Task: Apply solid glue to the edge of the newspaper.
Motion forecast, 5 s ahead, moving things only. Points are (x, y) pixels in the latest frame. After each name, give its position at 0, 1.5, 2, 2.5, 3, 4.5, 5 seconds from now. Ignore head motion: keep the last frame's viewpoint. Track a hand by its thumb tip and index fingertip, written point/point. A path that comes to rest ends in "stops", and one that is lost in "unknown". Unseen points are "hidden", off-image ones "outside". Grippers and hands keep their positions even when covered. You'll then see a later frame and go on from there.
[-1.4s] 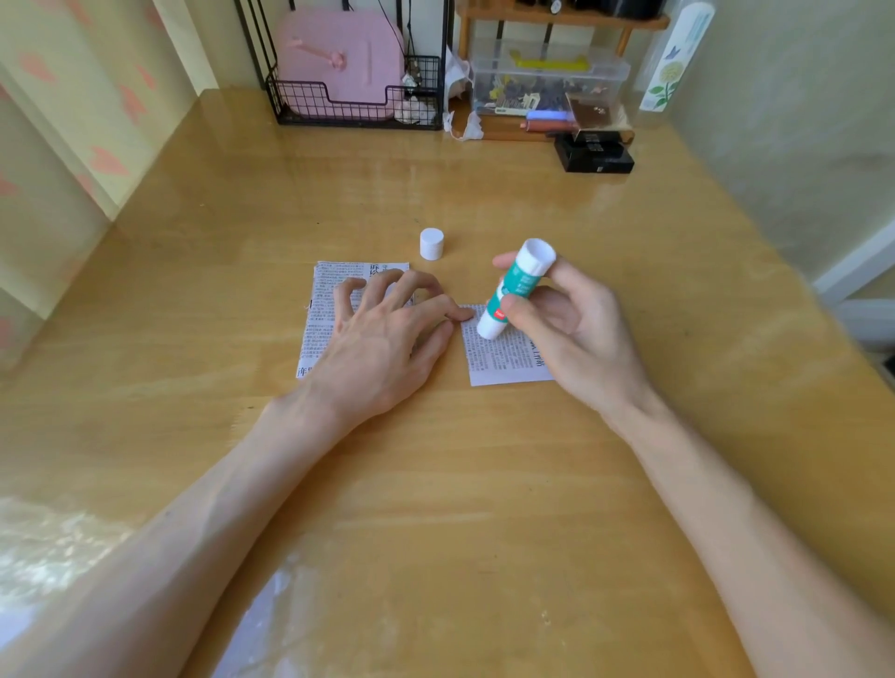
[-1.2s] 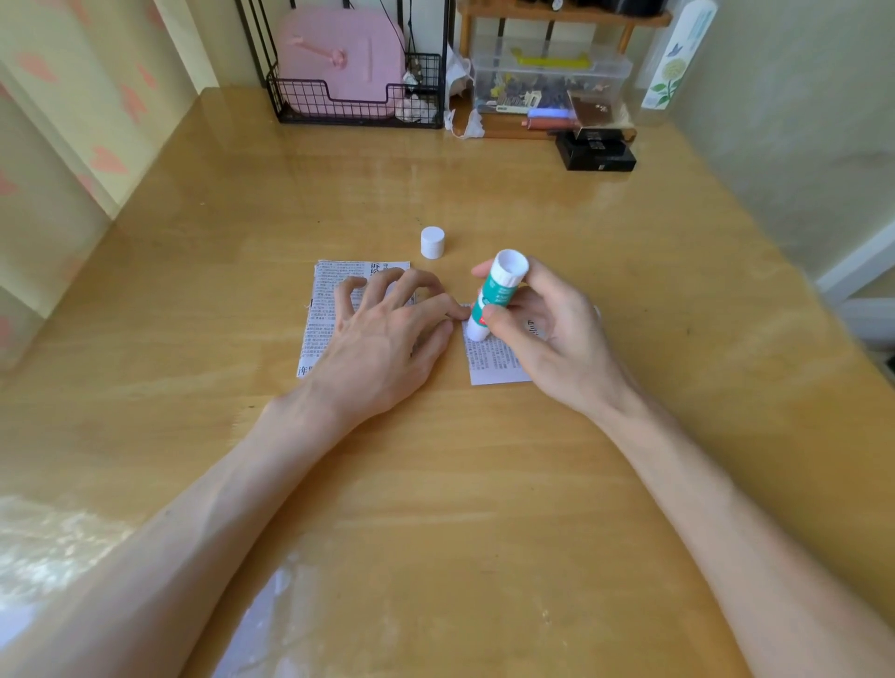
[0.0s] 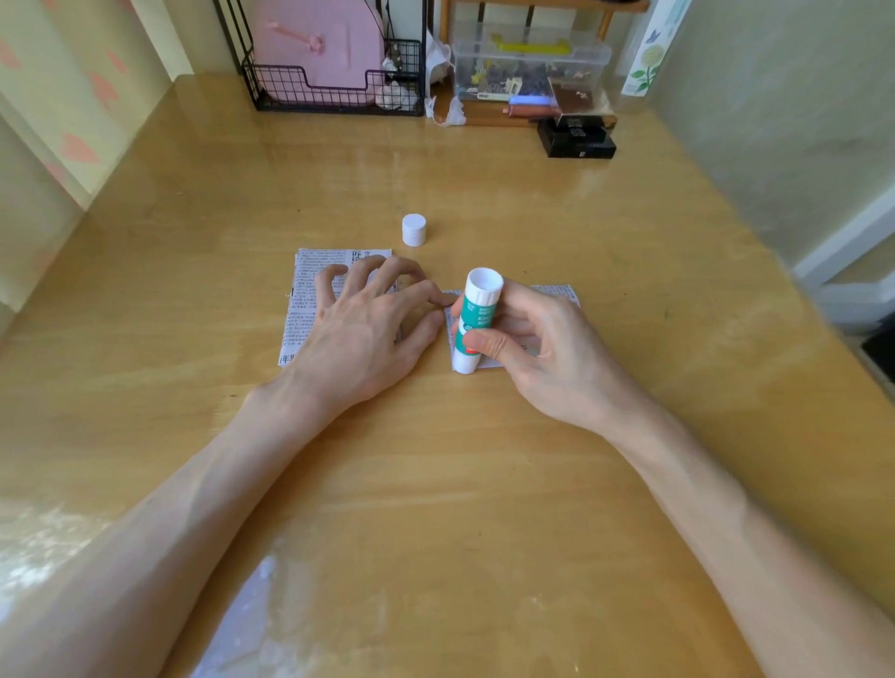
green and white glue stick: (475, 320) (530, 283) (578, 277) (608, 277) (499, 289) (590, 287) (607, 285)
left hand: (434, 311)/(440, 306) (463, 343)/(448, 304) stops
right hand: (471, 335)/(462, 317) (520, 289)/(541, 284) (571, 284)/(588, 282) (604, 290)/(614, 280) (493, 299)/(487, 252) (571, 309)/(588, 285) (588, 308)/(604, 285)

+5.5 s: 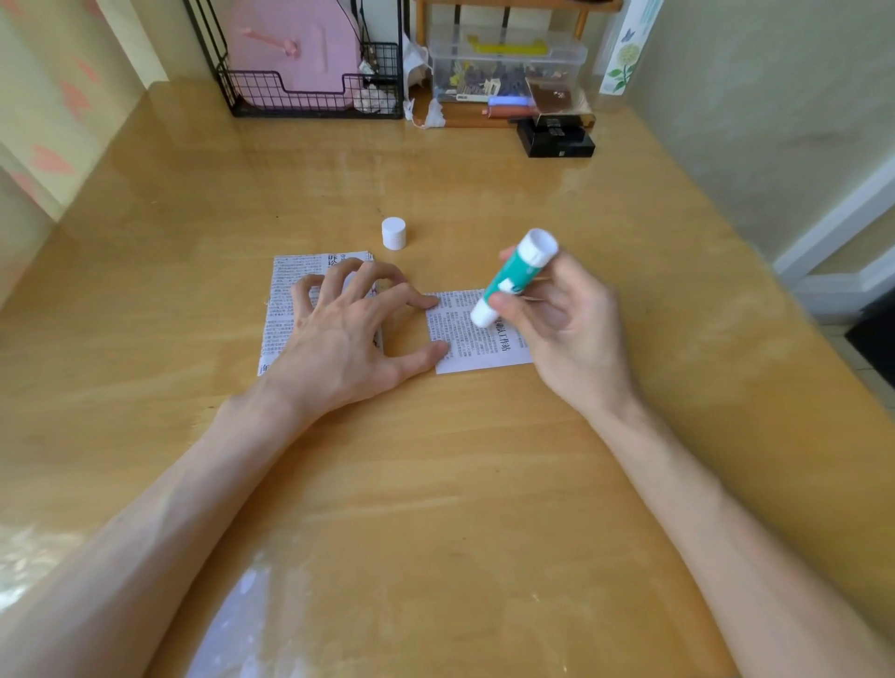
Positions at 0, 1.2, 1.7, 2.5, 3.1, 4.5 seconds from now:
green and white glue stick: (513, 277) (615, 252) (472, 310) (531, 301) (597, 294) (559, 304)
right hand: (498, 295)/(508, 265) (593, 272)/(608, 250) (463, 327)/(476, 312) (520, 325)/(534, 301) (589, 317)/(603, 299) (547, 326)/(559, 303)

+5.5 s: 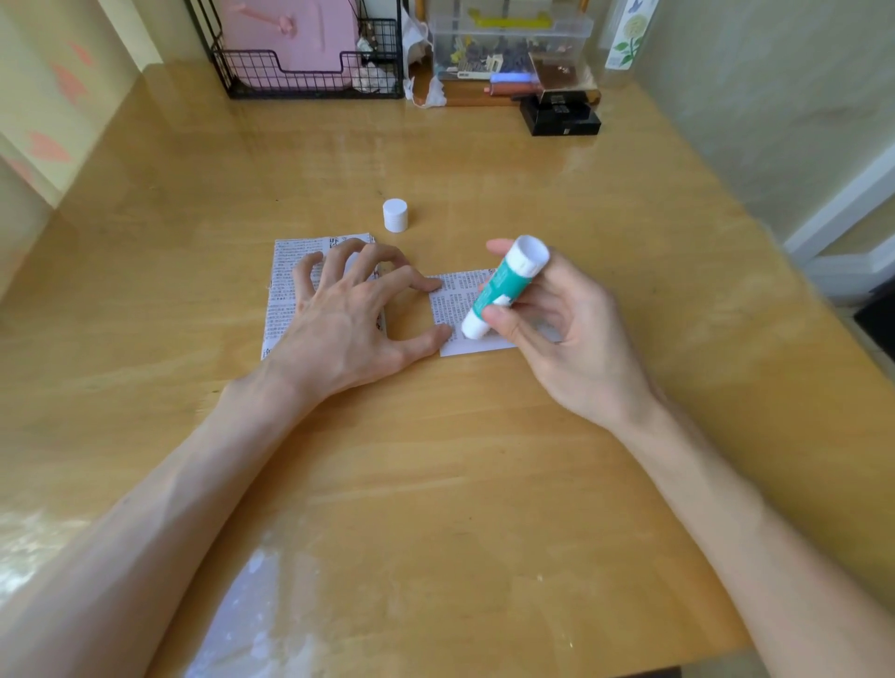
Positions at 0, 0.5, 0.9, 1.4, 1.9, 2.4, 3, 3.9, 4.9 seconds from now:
green and white glue stick: (503, 287) (473, 303) (517, 298) (574, 290) (627, 262) (487, 236) (451, 242) (442, 239) (470, 240)
left hand: (448, 328)/(432, 289) (446, 329)/(430, 288) (448, 329)/(431, 288) (448, 328)/(432, 289) (447, 329)/(434, 289) (450, 328)/(431, 272) (449, 328)/(430, 284) (449, 331)/(406, 256) (451, 328)/(429, 268)
right hand: (490, 306)/(493, 253) (462, 312)/(478, 300) (509, 311)/(519, 294) (565, 305)/(571, 285) (611, 278)/(630, 267) (477, 247)/(487, 226) (444, 253)/(464, 240) (441, 258)/(447, 241) (459, 252)/(468, 233)

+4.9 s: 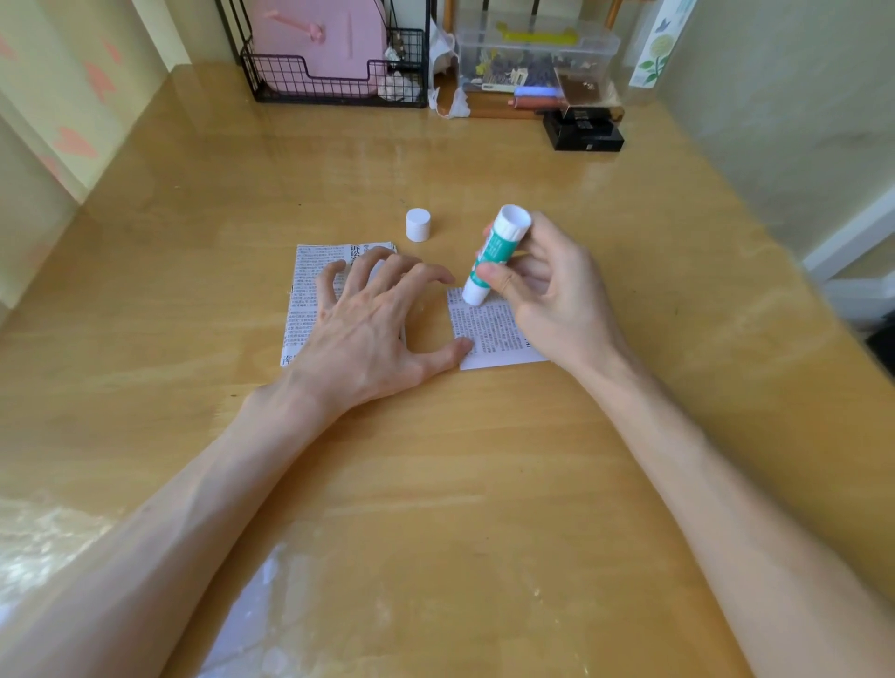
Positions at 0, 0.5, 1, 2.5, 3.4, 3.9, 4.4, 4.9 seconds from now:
green and white glue stick: (495, 254) (492, 251) (561, 246) (544, 255) (660, 211) (497, 282) (586, 267) (553, 261)
right hand: (484, 265)/(493, 247) (478, 263)/(499, 248) (548, 258)/(564, 240) (542, 270)/(547, 250) (641, 218)/(658, 192) (487, 296)/(506, 284) (574, 277)/(595, 265) (544, 274)/(548, 249)

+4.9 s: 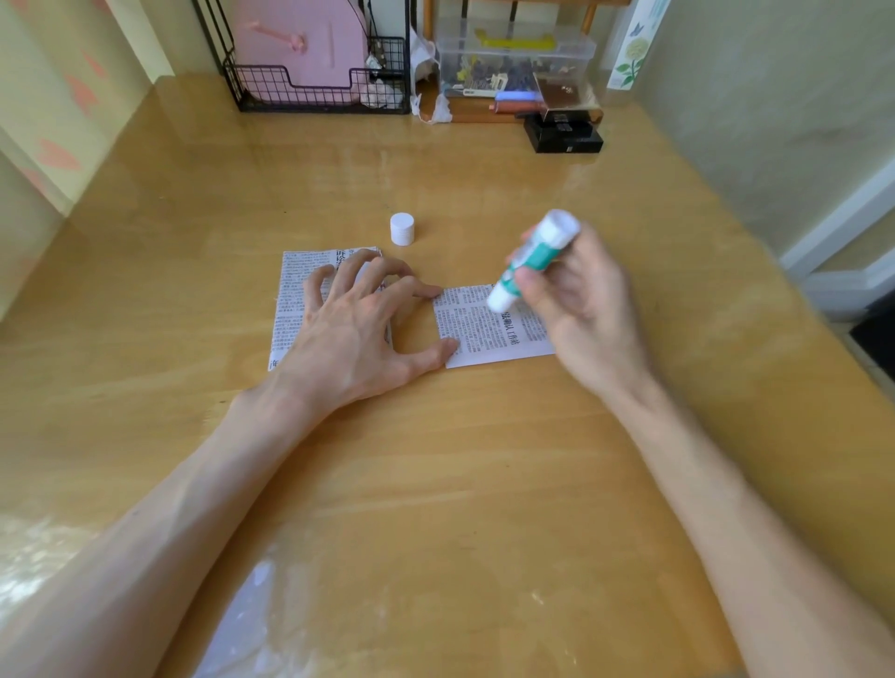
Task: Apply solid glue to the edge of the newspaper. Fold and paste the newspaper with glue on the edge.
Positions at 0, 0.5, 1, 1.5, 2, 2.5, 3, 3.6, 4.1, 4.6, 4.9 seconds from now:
green and white glue stick: (531, 260) (537, 278) (614, 234) (567, 228) (487, 190) stops
newspaper piece with large headline: (301, 299) (301, 299) (301, 299) (301, 299) (301, 299) (301, 299) (301, 299) (305, 296) (322, 253) (508, 279) (515, 301)
left hand: (454, 343)/(436, 293) (454, 343)/(437, 292) (454, 342)/(436, 291) (446, 350)/(433, 281) (450, 329)/(434, 312) (421, 279)/(420, 282) (310, 249)/(333, 230) (272, 254)/(296, 234) (258, 214)/(283, 203) (425, 254)/(422, 225) (447, 287)/(437, 253)
right hand: (524, 274)/(527, 249) (536, 294)/(539, 278) (594, 242)/(611, 236) (552, 242)/(551, 226) (475, 214)/(486, 186) (469, 221)/(484, 192) (328, 350)/(340, 299) (362, 351)/(353, 367) (383, 256)/(383, 262) (569, 266)/(570, 267) (569, 282)/(574, 286)

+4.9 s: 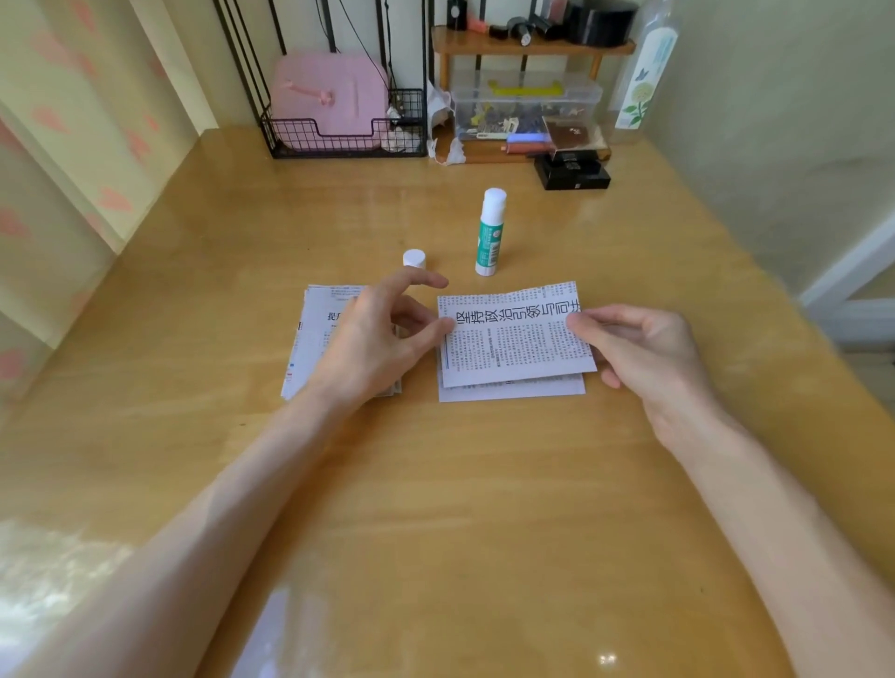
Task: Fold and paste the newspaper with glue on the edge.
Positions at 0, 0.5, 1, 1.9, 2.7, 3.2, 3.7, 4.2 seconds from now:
newspaper piece with large headline: (513, 335) (512, 342) (512, 346) (507, 350) (509, 355) stops
left hand: (452, 320)/(444, 289) (446, 321)/(438, 287) (390, 298)/(402, 266) (437, 334)/(447, 298) (470, 385)/(468, 345) (470, 386)/(456, 338) (472, 395)/(449, 314) (471, 394)/(444, 303)
right hand: (571, 316)/(577, 320) (565, 321)/(569, 325) (571, 323)/(574, 327) (566, 324)/(570, 325) (556, 342)/(572, 327) (480, 378)/(474, 361) (473, 360)/(460, 327) (475, 358)/(460, 325)

